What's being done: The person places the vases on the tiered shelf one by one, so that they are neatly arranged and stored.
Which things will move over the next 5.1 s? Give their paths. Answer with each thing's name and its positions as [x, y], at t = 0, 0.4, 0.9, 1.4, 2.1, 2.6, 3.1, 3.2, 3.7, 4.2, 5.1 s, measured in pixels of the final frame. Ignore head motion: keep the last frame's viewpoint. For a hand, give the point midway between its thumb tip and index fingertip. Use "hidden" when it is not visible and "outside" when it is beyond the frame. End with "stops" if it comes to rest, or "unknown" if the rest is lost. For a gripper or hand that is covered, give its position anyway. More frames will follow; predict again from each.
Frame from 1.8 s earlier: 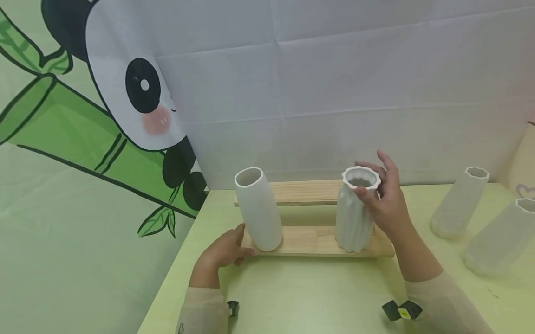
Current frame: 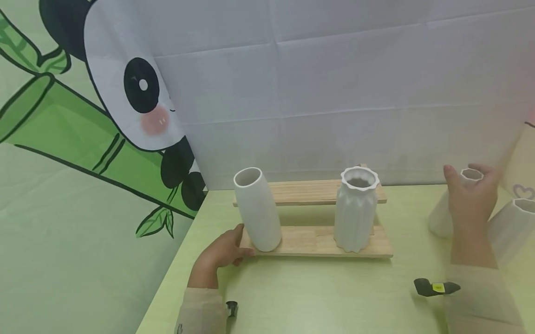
slim white faceted vase: [447, 208] [443, 206] [440, 207] [436, 207] [428, 204] [415, 211] [408, 218] [406, 221] [396, 227] [383, 233] [337, 237]
right hand: [449, 164] [445, 168] [436, 173] [436, 170] [422, 167] [413, 172] [404, 180] [402, 181] [388, 190] [373, 196] [330, 204]

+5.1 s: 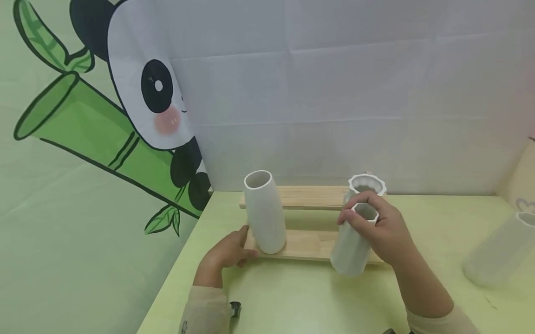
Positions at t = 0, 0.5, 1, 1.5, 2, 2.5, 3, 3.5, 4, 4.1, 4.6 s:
slim white faceted vase: [354, 241] [323, 230] [317, 206] [311, 189] [306, 173] [302, 171] [303, 170] [295, 166] [289, 163] [288, 162] [282, 161]
right hand: [339, 210] [304, 202] [297, 176] [292, 157] [287, 137] [284, 134] [283, 131] [276, 130] [267, 127] [265, 127] [258, 126]

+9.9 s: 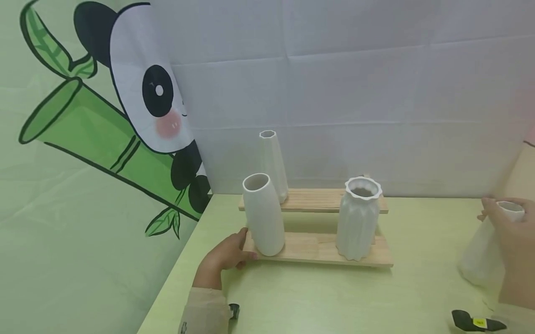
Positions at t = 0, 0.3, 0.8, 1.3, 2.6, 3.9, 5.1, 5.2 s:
tapered white faceted vase: [486, 248] [484, 247] [480, 245] [476, 237] [430, 196] [384, 167] [368, 162] [367, 162]
right hand: [482, 201] [479, 200] [472, 203] [473, 197] [423, 159] [376, 133] [361, 134] [360, 134]

